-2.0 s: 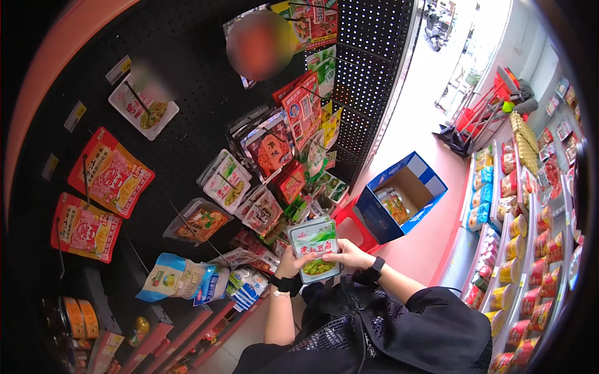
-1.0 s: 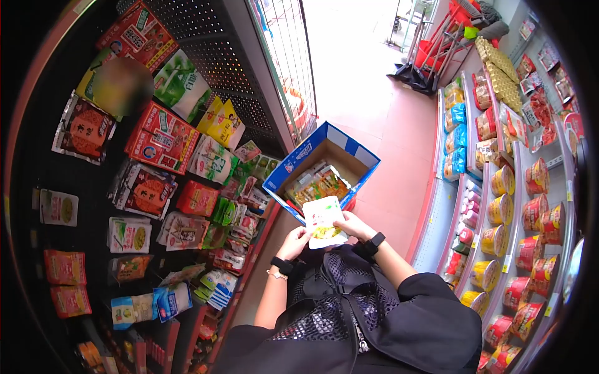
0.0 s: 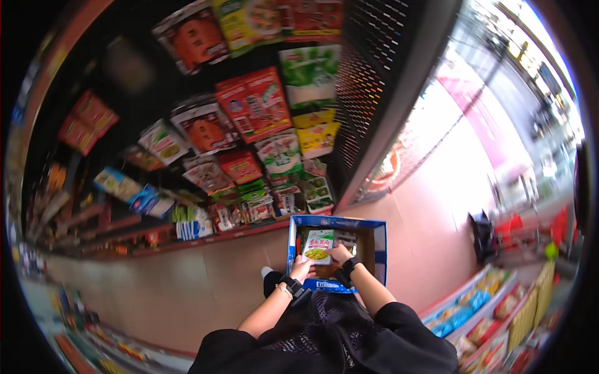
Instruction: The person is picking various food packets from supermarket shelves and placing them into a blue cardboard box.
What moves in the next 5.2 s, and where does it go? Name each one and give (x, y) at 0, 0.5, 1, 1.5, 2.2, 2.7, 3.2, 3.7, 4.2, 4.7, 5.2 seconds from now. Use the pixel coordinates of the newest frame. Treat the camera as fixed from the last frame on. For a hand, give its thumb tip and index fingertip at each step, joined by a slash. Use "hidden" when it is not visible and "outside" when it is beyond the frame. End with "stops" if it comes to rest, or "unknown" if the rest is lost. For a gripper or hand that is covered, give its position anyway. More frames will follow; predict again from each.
first bunch of white-green tofu packets: (318, 247) (315, 258) (306, 256) stops
second bunch of white-green tofu packets: (165, 143) (165, 143) (165, 143) (165, 143) (165, 143) (165, 143) (168, 146) (162, 141) (157, 159) (154, 170) (148, 189)
left hand: (313, 259)/(310, 255) (307, 275)/(308, 271) (261, 277)/(266, 276) (181, 268)/(185, 268) (146, 206)/(149, 198) (152, 154)/(146, 141) (160, 152)/(158, 143) (154, 147)/(154, 139) (142, 164)/(146, 159) (137, 174)/(142, 169) (129, 191)/(133, 187)
right hand: (324, 249)/(323, 247) (315, 262)/(315, 262) (270, 261)/(274, 264) (251, 268)/(257, 265) (187, 183)/(188, 174) (167, 148)/(171, 130) (160, 143)/(163, 131) (149, 138)/(151, 127) (144, 151)/(145, 145) (142, 162)/(143, 158) (136, 185)/(143, 176)

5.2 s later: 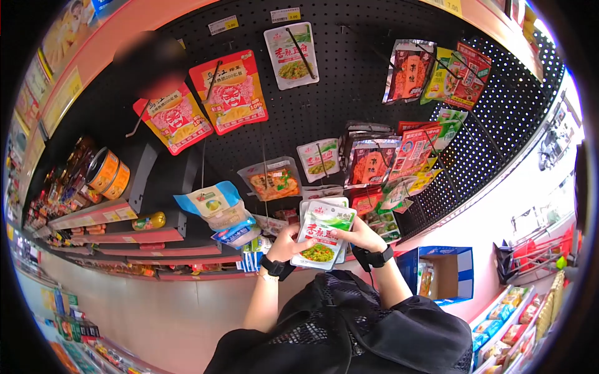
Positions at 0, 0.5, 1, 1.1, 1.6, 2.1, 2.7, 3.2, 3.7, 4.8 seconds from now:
second bunch of white-green tofu packets: (323, 234) (325, 274) (381, 296) (399, 299) (432, 323) (429, 328) (433, 302) (440, 288) (441, 275) (434, 283)
left hand: (315, 239)/(317, 233) (316, 280)/(322, 269) (388, 302)/(389, 295) (409, 305)/(409, 298) (442, 330)/(439, 325) (433, 332)/(428, 335) (436, 301)/(430, 303) (440, 289)/(439, 282) (443, 285)/(442, 274) (436, 291)/(434, 290)
right hand: (333, 231)/(330, 218) (333, 275)/(330, 259) (401, 304)/(398, 291) (420, 306)/(418, 294) (451, 320)/(448, 318) (450, 328)/(447, 322) (451, 302)/(449, 299) (455, 286)/(453, 284) (455, 272)/(452, 272) (437, 282)/(431, 283)

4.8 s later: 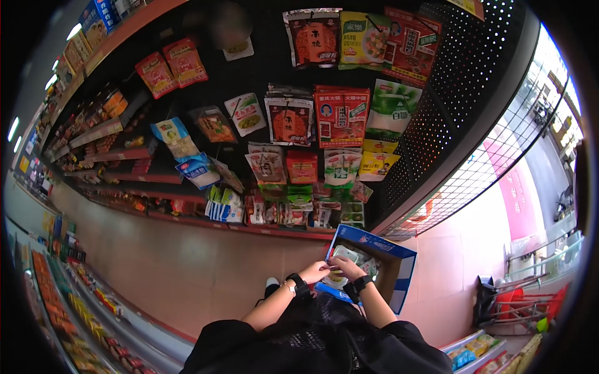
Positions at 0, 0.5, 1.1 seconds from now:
left hand: (330, 269)/(330, 268) (283, 255)/(284, 256) (212, 236)/(215, 238)
right hand: (332, 259)/(329, 260) (314, 260)/(319, 262) (316, 251)/(323, 251)

